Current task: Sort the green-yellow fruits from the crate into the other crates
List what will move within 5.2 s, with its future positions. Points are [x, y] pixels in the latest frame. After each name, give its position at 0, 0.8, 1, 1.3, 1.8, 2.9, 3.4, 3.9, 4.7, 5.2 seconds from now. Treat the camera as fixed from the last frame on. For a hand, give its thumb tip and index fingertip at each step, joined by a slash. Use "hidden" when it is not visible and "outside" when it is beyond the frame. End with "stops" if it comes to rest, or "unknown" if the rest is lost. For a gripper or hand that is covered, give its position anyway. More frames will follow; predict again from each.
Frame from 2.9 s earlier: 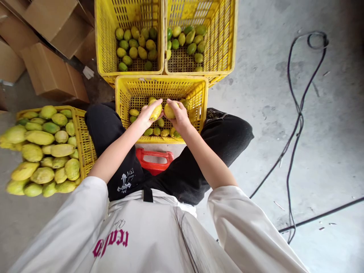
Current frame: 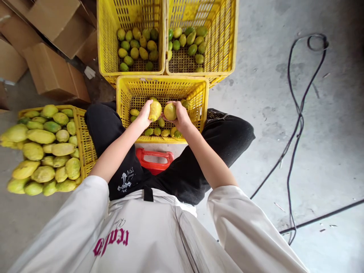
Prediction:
yellow lemon-like fruit: [155, 111] [154, 109] [154, 109] [154, 111] [144, 116] [145, 99] [137, 40] stops
green-yellow round fruit: [170, 112] [169, 112] [169, 111] [169, 111] [165, 128] hidden hidden hidden hidden hidden
left hand: [153, 97]/[157, 100] [149, 92]/[157, 99] [154, 89]/[159, 99] [159, 96]/[156, 100] [140, 107]/[146, 109] [133, 90]/[141, 92] [132, 89]/[138, 87] [141, 134]/[139, 129] [145, 131]/[139, 130] unknown
right hand: [169, 95]/[168, 103] [173, 97]/[171, 106] [171, 97]/[170, 104] [167, 101]/[170, 103] [165, 119]/[163, 121] [185, 98]/[185, 96] [184, 103]/[183, 102] [178, 127]/[179, 126] [171, 124]/[170, 128] [162, 130]/[165, 127]

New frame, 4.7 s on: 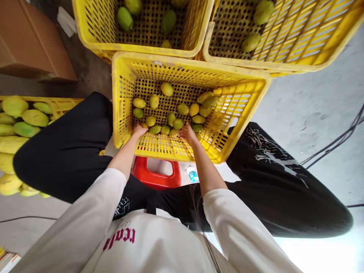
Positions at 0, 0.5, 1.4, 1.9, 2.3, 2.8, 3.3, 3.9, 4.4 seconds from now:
small yellow fruit: hidden hidden hidden [152, 131] [154, 135] [181, 224] hidden [217, 224] hidden
green-yellow oval fruit: [174, 133] hidden hidden hidden hidden [239, 146] [236, 128] [240, 126] [263, 124]
right hand: [183, 123]/[182, 128] [171, 128]/[175, 122] [169, 136]/[173, 129] unknown

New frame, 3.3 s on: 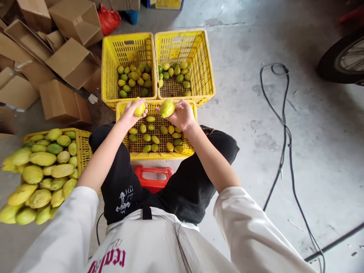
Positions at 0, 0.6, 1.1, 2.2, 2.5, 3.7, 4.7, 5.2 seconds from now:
small yellow fruit: [139, 109] [144, 110] [148, 105] [141, 102] [144, 104] [147, 106] [148, 102] [146, 107]
green-yellow oval fruit: [167, 108] [168, 108] [174, 105] [172, 105] [173, 106] [169, 108] [169, 104] [172, 106]
left hand: [144, 96]/[145, 102] [147, 97]/[149, 102] [145, 94]/[151, 97] [146, 94]/[148, 95] [149, 98]/[150, 96] stops
right hand: [172, 94]/[165, 102] [170, 94]/[166, 98] [170, 98]/[172, 98] [180, 93]/[171, 96] [176, 95]/[171, 99] [174, 94]/[170, 101] [175, 96]/[172, 98] [177, 93]/[170, 97]

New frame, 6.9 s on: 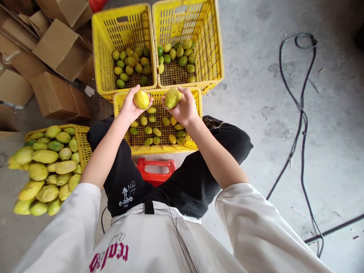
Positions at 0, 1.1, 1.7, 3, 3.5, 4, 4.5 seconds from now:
small yellow fruit: [141, 99] [146, 94] [140, 95] [151, 101] [149, 101] [143, 100] [146, 98]
left hand: [141, 81]/[145, 88] [142, 83]/[148, 87] [138, 78]/[143, 86] [150, 90]/[153, 91] [144, 91]/[150, 92] [145, 91]/[147, 92] [142, 89]/[147, 90]

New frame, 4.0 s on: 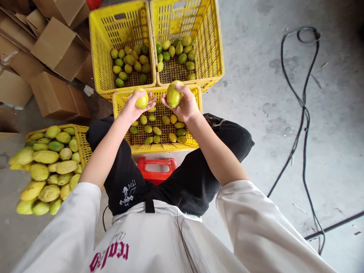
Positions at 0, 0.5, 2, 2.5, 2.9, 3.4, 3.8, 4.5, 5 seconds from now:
small yellow fruit: [141, 99] [145, 97] [142, 98] [150, 99] [144, 103] [147, 97] [145, 101] [146, 101] [148, 105]
green-yellow oval fruit: [174, 94] [165, 98] [173, 96] [170, 96] [170, 101] [168, 96] stops
left hand: [143, 89]/[145, 91] [140, 88]/[145, 88] [143, 83]/[146, 89] [147, 90]/[151, 92] [148, 88]/[147, 93] [144, 90]/[147, 89] [142, 87]/[146, 92] [149, 88]/[149, 92] [151, 89]/[153, 97]
right hand: [174, 78]/[169, 83] [171, 81]/[166, 86] [172, 79]/[170, 88] [171, 84]/[170, 86] [171, 82]/[169, 86] [167, 84]/[166, 90] [168, 80]/[164, 91] [174, 78]/[167, 88] [165, 87]/[166, 90]

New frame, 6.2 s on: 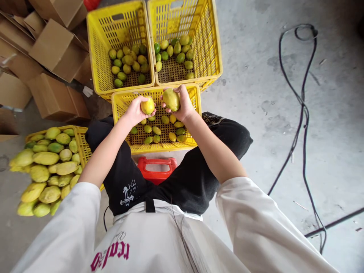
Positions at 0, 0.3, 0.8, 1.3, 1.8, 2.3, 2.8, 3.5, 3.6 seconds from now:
small yellow fruit: [147, 105] [148, 105] [148, 103] [143, 102] [148, 98] [145, 102] [146, 97] [142, 102] [139, 101]
left hand: [148, 95]/[152, 97] [147, 97]/[151, 98] [144, 93]/[151, 94] [147, 89]/[148, 91] [146, 89]/[150, 90] [146, 81]/[152, 93] [148, 87]/[149, 88] [146, 84]/[147, 91] [140, 79]/[146, 90]
right hand: [163, 84]/[162, 91] [165, 80]/[163, 90] [173, 80]/[167, 90] [163, 87]/[165, 91] [174, 77]/[166, 89] [171, 76]/[167, 91] [172, 73]/[168, 88] [168, 77]/[166, 92] [169, 77]/[165, 94]

